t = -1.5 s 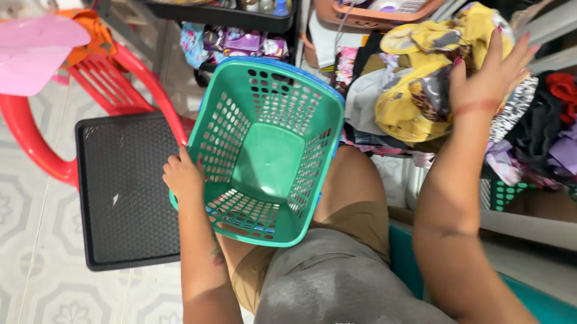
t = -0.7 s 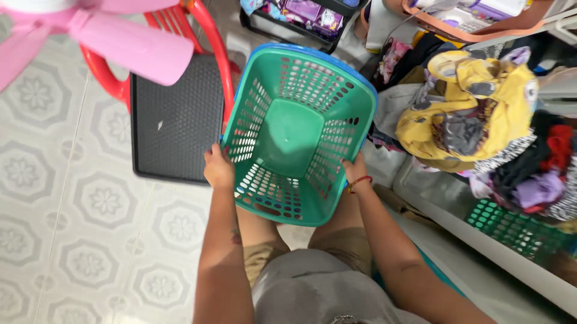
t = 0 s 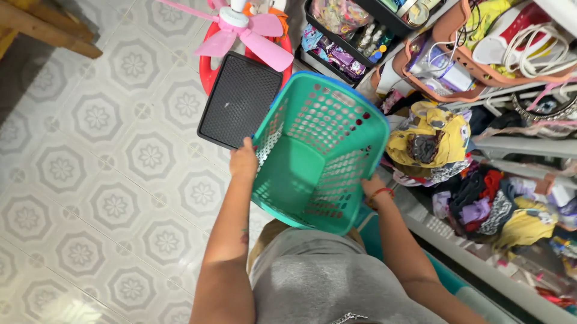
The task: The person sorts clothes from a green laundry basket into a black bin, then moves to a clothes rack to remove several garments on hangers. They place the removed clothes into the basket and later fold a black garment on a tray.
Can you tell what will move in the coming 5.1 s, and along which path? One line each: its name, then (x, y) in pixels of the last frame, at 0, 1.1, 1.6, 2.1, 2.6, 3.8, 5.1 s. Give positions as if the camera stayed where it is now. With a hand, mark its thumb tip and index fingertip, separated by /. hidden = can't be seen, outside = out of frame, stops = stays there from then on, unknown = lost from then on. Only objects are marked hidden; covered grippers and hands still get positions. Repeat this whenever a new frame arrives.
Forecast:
green laundry basket with blue rim: (317, 153) (129, 285) outside outside outside outside outside
left hand: (251, 148)/(247, 146) outside outside outside outside outside outside
right hand: (360, 176)/(366, 172) (139, 249)/(123, 238) outside outside outside outside outside

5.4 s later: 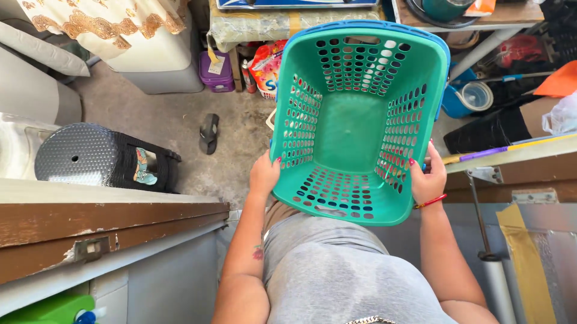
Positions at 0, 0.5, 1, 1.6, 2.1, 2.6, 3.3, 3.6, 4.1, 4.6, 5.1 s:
green laundry basket with blue rim: (356, 124) (323, 108) (244, 94) (124, 67) (110, 70) (73, 69) (66, 81) (80, 85) stops
left hand: (277, 161)/(272, 153) (255, 158)/(248, 149) (199, 151)/(196, 151) (132, 135)/(132, 137) (128, 117)/(132, 124) (95, 111)/(95, 117) (102, 152)/(72, 157) (98, 146)/(64, 155) (45, 126)/(44, 134) outside unknown
right hand: (410, 162)/(426, 141) (381, 133)/(391, 110) (297, 88)/(298, 68) (159, 24)/(145, 7) (158, 41)/(164, 40) (126, 70)/(132, 73) (97, 93)/(104, 97) (104, 91)/(122, 96) (81, 74)/(84, 76) outside unknown

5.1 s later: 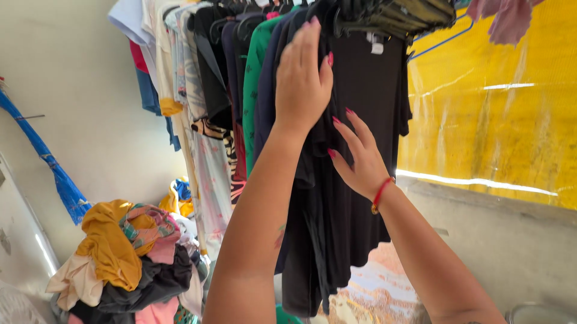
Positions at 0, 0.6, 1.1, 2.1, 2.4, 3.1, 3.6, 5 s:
black garment with white lining: (365, 153) (371, 148) (371, 134) (380, 152) (369, 144) (352, 190) outside outside
black plastic hangers: hidden (370, 42) (364, 29) (356, 21) (359, 10) (349, 75) (354, 263) outside
left hand: (324, 58)/(314, 27) (334, 36)/(320, 36) (319, 20)/(316, 24) (352, 32)/(338, 42) (335, 18)/(329, 28) (310, 108)/(301, 107) (321, 297)/(316, 289) outside
right hand: (332, 154)/(334, 124) (365, 136)/(366, 104) (379, 138)/(383, 106) (373, 46)/(370, 21) (401, 48)/(396, 27) (379, 86)/(379, 60) (353, 265)/(373, 244) outside

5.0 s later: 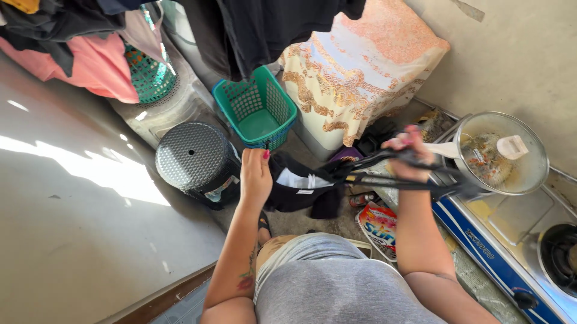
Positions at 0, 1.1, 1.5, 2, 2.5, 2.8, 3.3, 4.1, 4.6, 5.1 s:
black garment with white lining: (302, 187) (245, 189) (248, 235) (267, 200) (248, 141) (246, 127) (218, 143) (319, 51) outside outside
black plastic hangers: (401, 171) (436, 163) (423, 179) (391, 172) (373, 162) (346, 158) (343, 133) hidden hidden hidden
left hand: (265, 156)/(265, 156) (243, 160)/(241, 165) (243, 227)/(232, 232) (247, 189)/(247, 198) (233, 127)/(238, 141) (234, 112)/(233, 128) (240, 107)/(242, 108) outside unknown
right hand: (420, 136)/(413, 133) (423, 148)/(420, 151) (402, 158)/(399, 157) (363, 153)/(361, 155) (349, 139)/(347, 139) (326, 136)/(324, 134) (345, 112)/(344, 109) unknown

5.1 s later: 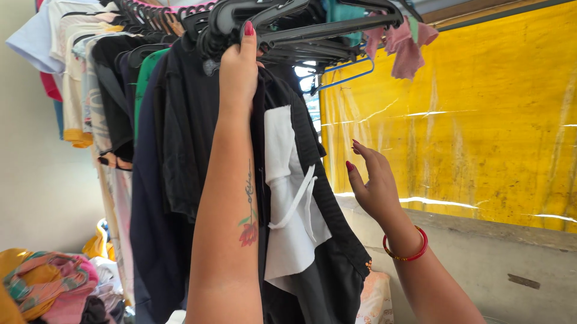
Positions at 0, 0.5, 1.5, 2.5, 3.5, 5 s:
black garment with white lining: (302, 216) (252, 275) (293, 215) (306, 232) outside outside
black Nike T-shirt: (191, 144) (191, 144) (242, 157) (243, 156) outside outside
black plastic hanger: hidden hidden (231, 48) (213, 41) outside outside
left hand: (249, 26)/(260, 51) (255, 111)/(255, 123) (207, 48)/(202, 56) (139, 24)/(126, 33) outside outside
right hand: (350, 170)/(354, 145) (252, 198)/(254, 182) (288, 153)/(291, 148) (293, 181)/(290, 180) outside outside

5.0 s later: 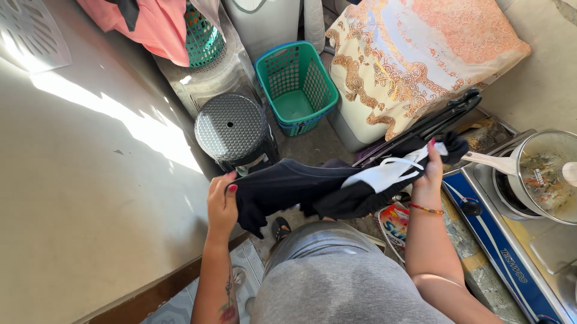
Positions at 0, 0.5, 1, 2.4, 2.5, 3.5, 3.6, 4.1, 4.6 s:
black garment with white lining: (388, 180) (426, 186) (445, 173) (379, 161) (376, 196) (558, 80) outside outside outside
black Nike T-shirt: (284, 191) (293, 191) (359, 192) (402, 162) (400, 191) outside outside outside outside
black plastic hanger: (419, 131) (473, 188) (466, 230) (319, 125) (331, 133) hidden hidden hidden hidden
left hand: (235, 179)/(236, 177) (271, 164)/(265, 170) (343, 173)/(348, 173) (503, 211)/(515, 205) (470, 184)/(497, 169) unknown
right hand: (428, 139)/(423, 131) (501, 143)/(481, 148) (481, 161)/(463, 169) (400, 157)/(399, 147) (409, 173)/(426, 150) outside outside unknown

